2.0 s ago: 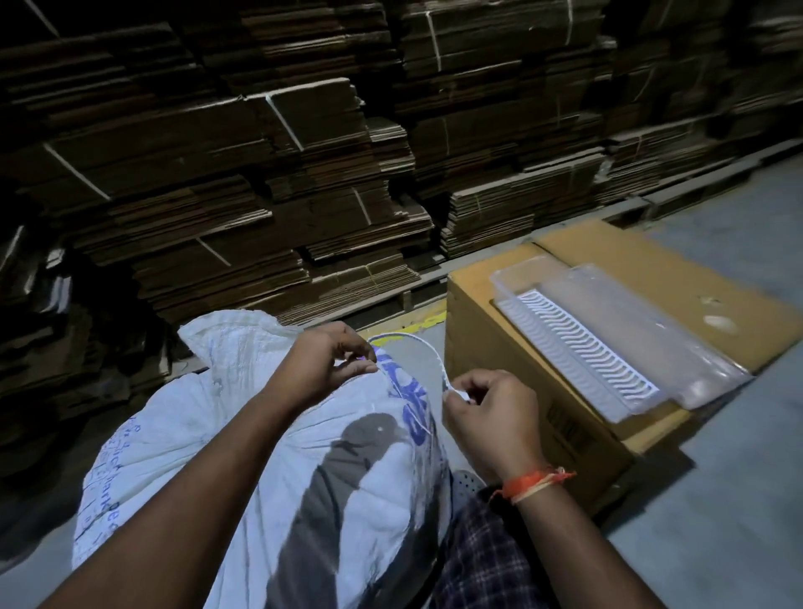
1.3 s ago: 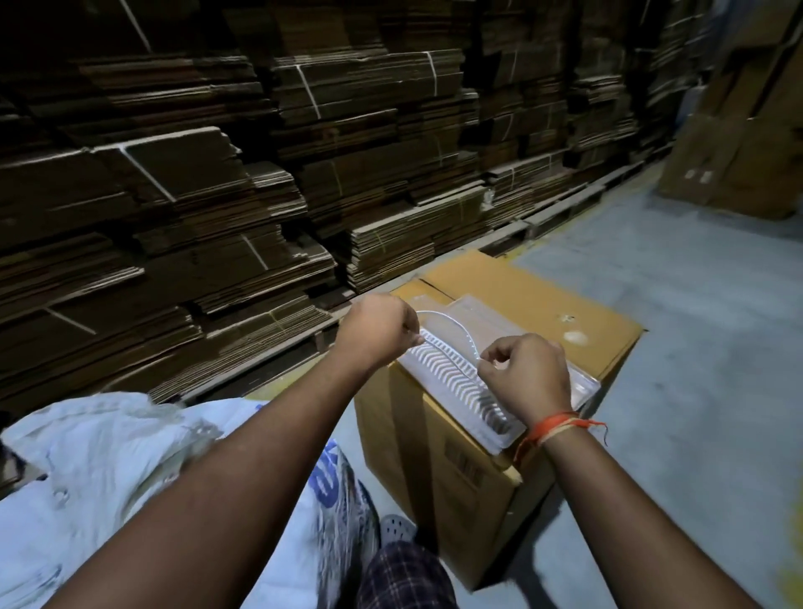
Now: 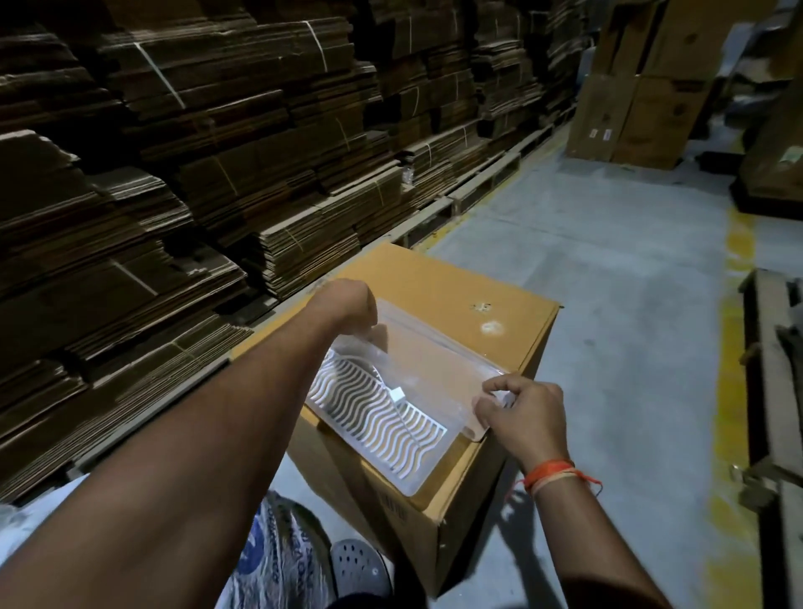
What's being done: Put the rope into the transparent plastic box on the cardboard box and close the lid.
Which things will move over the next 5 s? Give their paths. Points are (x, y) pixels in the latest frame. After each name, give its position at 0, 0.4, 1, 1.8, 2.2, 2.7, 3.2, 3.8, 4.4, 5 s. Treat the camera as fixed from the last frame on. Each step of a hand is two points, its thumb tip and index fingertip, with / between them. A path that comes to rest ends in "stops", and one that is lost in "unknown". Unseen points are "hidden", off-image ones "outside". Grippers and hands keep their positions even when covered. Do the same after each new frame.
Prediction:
transparent plastic lid: (429, 362) (433, 365) (419, 317) (381, 368) (373, 387) (375, 386) (380, 375) (383, 375) (383, 372) (356, 322)
left hand: (374, 327)/(367, 326) (366, 337)/(364, 331) (351, 247)/(343, 260) (289, 315)/(296, 301) (285, 333)/(287, 318) (287, 343)/(288, 323) (294, 341)/(292, 321) (293, 327)/(299, 313) (278, 354)/(281, 337) (244, 400)/(243, 379)
right hand: (473, 400)/(482, 391) (476, 398)/(484, 388) (504, 378)/(486, 382) (460, 403)/(473, 386) (435, 426)/(452, 398) (430, 429)/(451, 395) (448, 406)/(458, 380) (460, 394)/(461, 376) (426, 449)/(429, 433) (424, 480)/(438, 450)

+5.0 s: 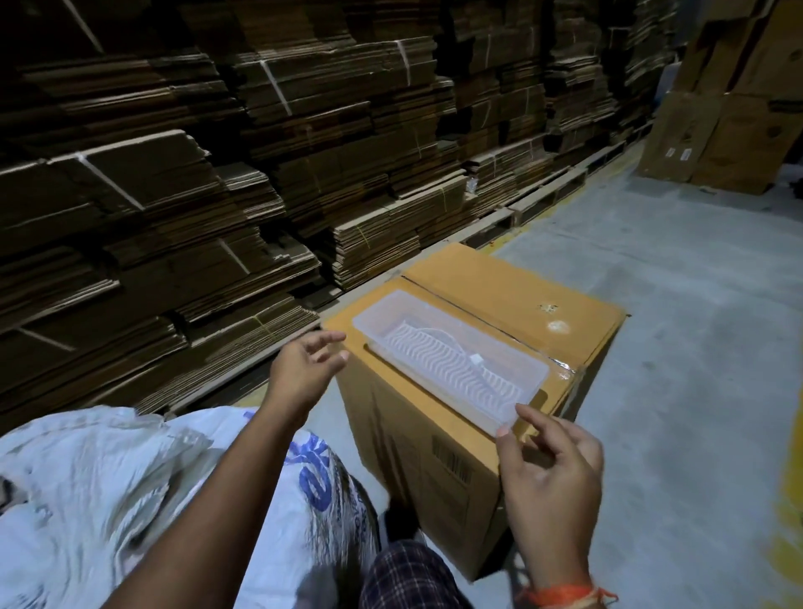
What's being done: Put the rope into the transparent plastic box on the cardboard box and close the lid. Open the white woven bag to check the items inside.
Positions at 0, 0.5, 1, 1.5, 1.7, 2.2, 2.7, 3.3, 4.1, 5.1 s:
white woven bag: (176, 509) (176, 509) (176, 509) (176, 509) (176, 509) (16, 601) outside outside outside outside
left hand: (346, 356)/(346, 339) outside/(102, 592) outside outside (0, 509)/outside outside outside outside outside outside
right hand: (502, 433)/(515, 411) (226, 584)/(210, 569) outside (152, 429)/(161, 419) (161, 413)/(165, 426) (153, 410)/(144, 450) (101, 532)/(105, 537) (101, 587)/(104, 553) (174, 498)/(182, 480) outside/(250, 588)

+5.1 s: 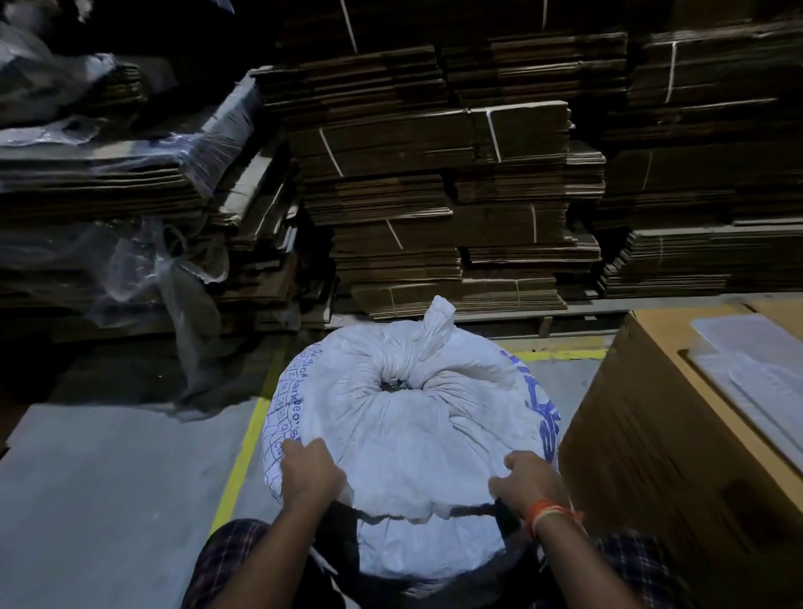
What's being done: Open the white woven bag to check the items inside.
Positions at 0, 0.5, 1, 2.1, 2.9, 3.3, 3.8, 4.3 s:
white woven bag: (412, 439) (405, 427) (406, 417) (422, 407) (417, 413) (423, 413) (424, 415) (419, 406)
left hand: (331, 478)/(323, 464) (356, 370)/(347, 353) (362, 389)/(377, 368) (357, 342)/(382, 326) (418, 356)/(433, 358) (410, 321)/(416, 321) (402, 324)/(412, 322) (358, 305)/(364, 295)
right hand: (494, 477)/(505, 470) (461, 369)/(447, 356) (427, 380)/(415, 367) (464, 387)/(474, 385) (457, 416)/(458, 404) (488, 448)/(488, 445) (500, 466)/(498, 468) (496, 404)/(494, 403)

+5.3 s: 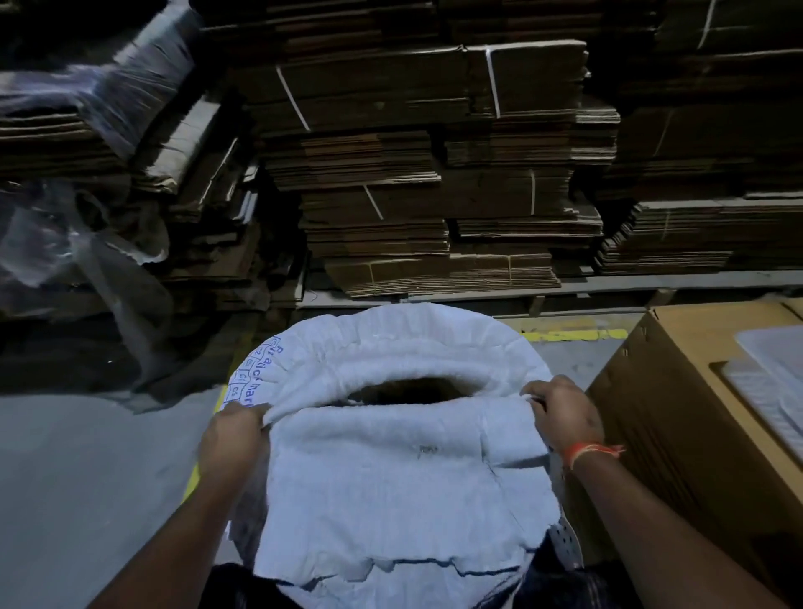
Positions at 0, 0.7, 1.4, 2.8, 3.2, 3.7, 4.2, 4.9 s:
white woven bag: (401, 446) (396, 443) (397, 437) (394, 444) (391, 443) (394, 437) (394, 435) (382, 482)
left hand: (256, 432)/(266, 436) (344, 398)/(390, 373) (334, 325)/(344, 312) (271, 432)/(289, 382) (296, 432)/(300, 383) (311, 364)/(370, 341) (336, 364)/(345, 361) (307, 397)/(315, 382)
right hand: (537, 402)/(523, 396) (400, 434)/(422, 415) (457, 518)/(479, 536) (517, 374)/(486, 357) (485, 371)/(478, 356) (417, 437)/(447, 398) (448, 453)/(449, 458) (445, 497)/(447, 512)

